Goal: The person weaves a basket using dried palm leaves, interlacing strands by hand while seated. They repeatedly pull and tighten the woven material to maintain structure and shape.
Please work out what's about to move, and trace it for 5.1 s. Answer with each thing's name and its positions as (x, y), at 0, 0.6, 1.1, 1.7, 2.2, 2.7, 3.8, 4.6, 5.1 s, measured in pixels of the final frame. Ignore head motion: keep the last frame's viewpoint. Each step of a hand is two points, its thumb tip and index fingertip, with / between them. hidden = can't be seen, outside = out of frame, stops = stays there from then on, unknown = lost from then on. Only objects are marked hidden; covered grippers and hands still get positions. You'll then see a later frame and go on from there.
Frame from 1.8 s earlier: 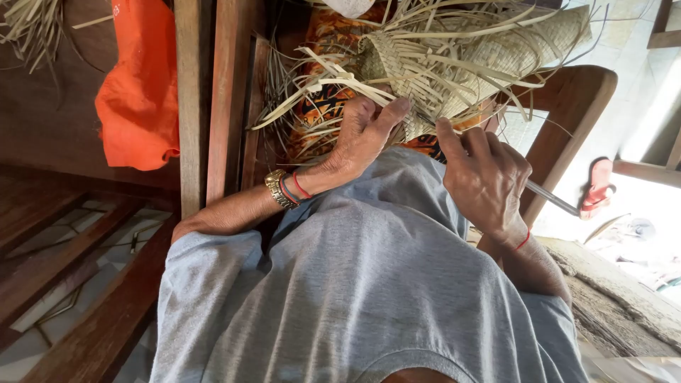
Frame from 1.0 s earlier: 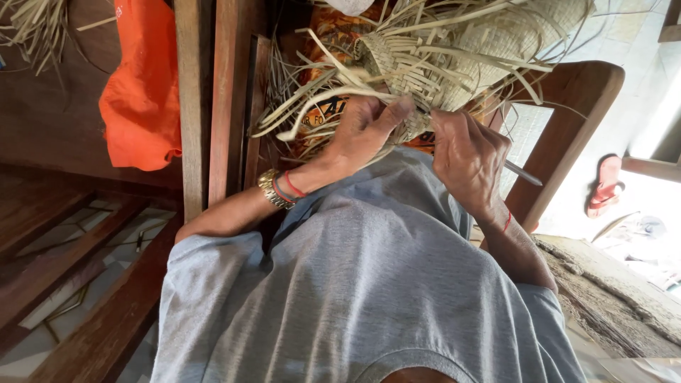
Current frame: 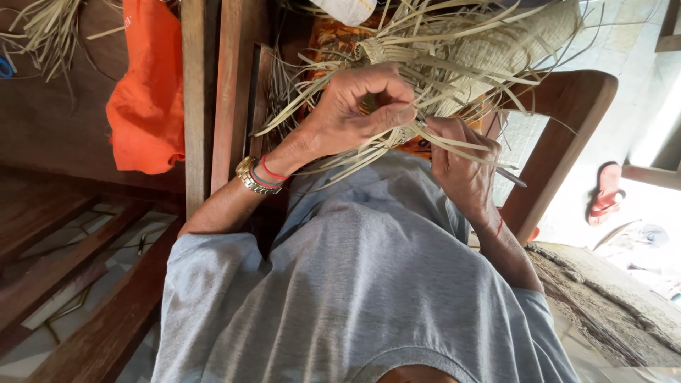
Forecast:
left hand: (415, 111)/(404, 114) (381, 102)/(374, 112) (372, 113)/(381, 120) (391, 107)/(383, 115) (396, 107)/(402, 105) (415, 110)/(390, 116) (386, 143)/(383, 132) (406, 105)/(400, 104) (417, 112)/(413, 108)
right hand: (441, 127)/(431, 127) (435, 124)/(434, 126) (433, 125)/(433, 125) (431, 125)/(431, 125) (432, 125)/(432, 124) (424, 129)/(422, 128) (432, 116)/(431, 111) (435, 120)/(430, 117) (428, 129)/(425, 130)

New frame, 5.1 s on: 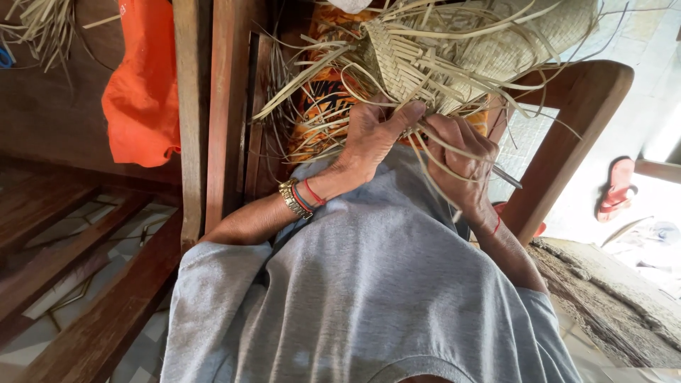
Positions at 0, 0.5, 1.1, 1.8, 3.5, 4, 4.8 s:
woven palm leaf basket: (455, 51) (455, 59) (453, 46) (448, 57) (434, 72) (438, 66) (440, 66)
thin metal weaving tool: (503, 174) (506, 180) (544, 221) hidden hidden (587, 172) (586, 188)
left hand: (420, 107)/(416, 102) (419, 113)/(418, 111) (413, 87)/(392, 103) (420, 115)/(407, 123) (383, 89)/(375, 124) (412, 132)/(395, 131) (410, 122)/(389, 130)
right hand: (431, 125)/(427, 126) (442, 138)/(426, 125) (497, 160)/(478, 143) (534, 94)/(498, 90) unknown

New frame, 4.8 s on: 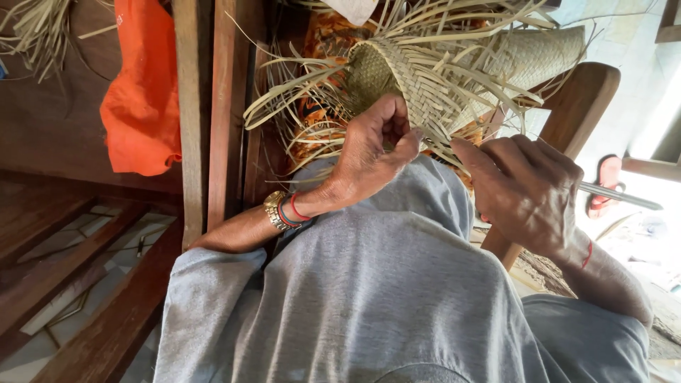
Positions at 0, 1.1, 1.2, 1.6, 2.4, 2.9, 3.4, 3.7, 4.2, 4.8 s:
thin metal weaving tool: (592, 188) (545, 225) (545, 225) (541, 224) (509, 198) (507, 191) (508, 190) (508, 189) hidden hidden
left hand: (419, 129)/(399, 136) (415, 119)/(389, 143) (414, 121)/(392, 143) (414, 122)/(397, 140) (415, 129)/(408, 136) (425, 135)/(409, 129) (413, 152)/(408, 155) (405, 150)/(401, 157) (402, 123)/(403, 125) (411, 122)/(412, 122)
right hand: (474, 138)/(457, 142) (453, 156)/(439, 148) (464, 157)/(439, 149) (479, 161)/(443, 149) (441, 152)/(427, 145) (439, 140)/(435, 140) (437, 138)/(436, 139) (432, 140)/(434, 137) (435, 133)/(434, 135) (430, 138)/(431, 138)

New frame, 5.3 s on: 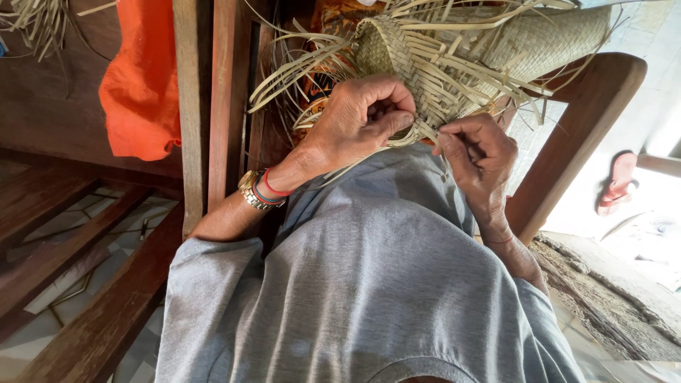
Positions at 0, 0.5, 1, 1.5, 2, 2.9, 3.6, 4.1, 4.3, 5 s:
woven palm leaf basket: (458, 56) (457, 55) (457, 57) (465, 52) (459, 50) (448, 39) (455, 57) stops
thin metal weaving tool: hidden hidden hidden (515, 188) hidden hidden (582, 181) (575, 158) (578, 158) (577, 169)
left hand: (415, 114)/(415, 114) (416, 114)/(417, 114) (424, 117)/(417, 114) (425, 109)/(400, 104) (439, 114)/(443, 113) (417, 90)/(406, 114) (417, 125)/(405, 129) (415, 130)/(404, 132) (417, 129)/(401, 132) (422, 128)/(411, 130)
right hand: (440, 130)/(442, 131) (440, 129)/(444, 132) (436, 131)/(435, 131) (450, 126)/(445, 117) (442, 124)/(435, 118) (505, 186)/(481, 155) (485, 130)/(465, 130) (488, 120)/(452, 126) (499, 126)/(454, 129) (480, 121)/(457, 129)

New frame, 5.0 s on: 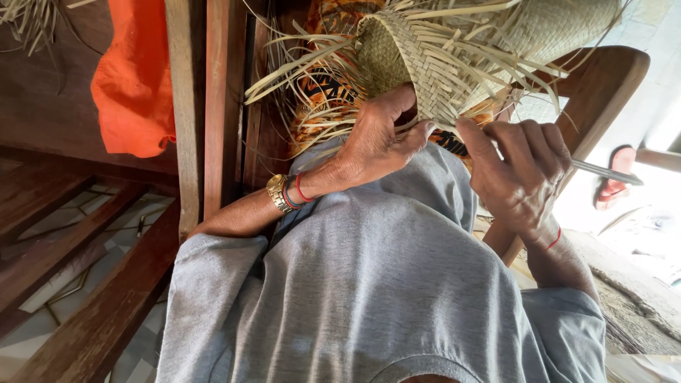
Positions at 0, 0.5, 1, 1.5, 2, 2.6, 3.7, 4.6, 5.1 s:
thin metal weaving tool: (583, 166) (592, 121) (589, 119) (603, 155) (559, 195) (537, 190) (524, 173) (507, 169) (518, 175)
left hand: (424, 122)/(413, 125) (422, 124)/(410, 129) (421, 124)/(422, 127) (431, 108)/(412, 129) (423, 97)/(416, 135) (422, 102)/(419, 128) (428, 136)/(433, 134) (426, 120)/(409, 119) (417, 104)/(409, 91)
right hand: (483, 116)/(460, 123) (478, 106)/(469, 115) (508, 107)/(465, 118) (484, 142)/(480, 135) (481, 134)/(457, 129) (467, 134)/(448, 124) (448, 122)/(447, 127) (442, 124)/(440, 126) (445, 122)/(442, 116)

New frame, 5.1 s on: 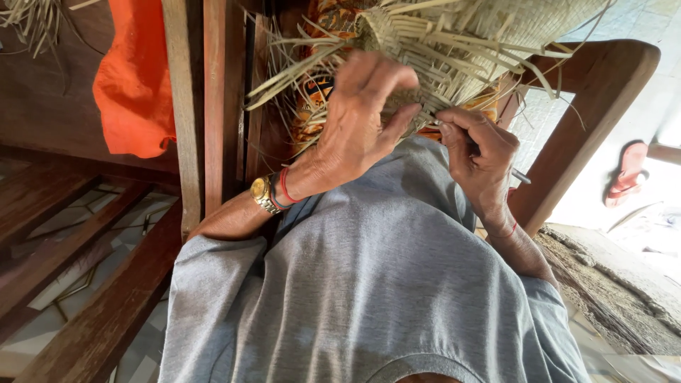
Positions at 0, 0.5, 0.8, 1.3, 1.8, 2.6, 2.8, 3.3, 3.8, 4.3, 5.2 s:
thin metal weaving tool: (518, 174) (512, 177) (517, 181) (541, 213) (550, 206) (566, 193) (554, 192) (541, 183) (532, 169) (526, 166) (513, 168)
left hand: (414, 103)/(405, 90) (434, 112)/(426, 111) (424, 111)/(419, 118) (434, 102)/(426, 118) (427, 98)/(404, 112) (429, 98)/(410, 119) (425, 91)/(415, 116) (423, 94)/(418, 115) (408, 99)/(405, 106) (408, 138)/(410, 128) (406, 115)/(400, 121)
right hand: (444, 121)/(440, 115) (445, 116)/(436, 110) (456, 128)/(434, 113) (498, 162)/(467, 134) (552, 225)/(522, 198) (478, 138)/(463, 127) (479, 132)/(453, 118) (468, 128)/(446, 112) (450, 118)/(443, 116) (448, 119)/(443, 117) (440, 117)/(441, 117)

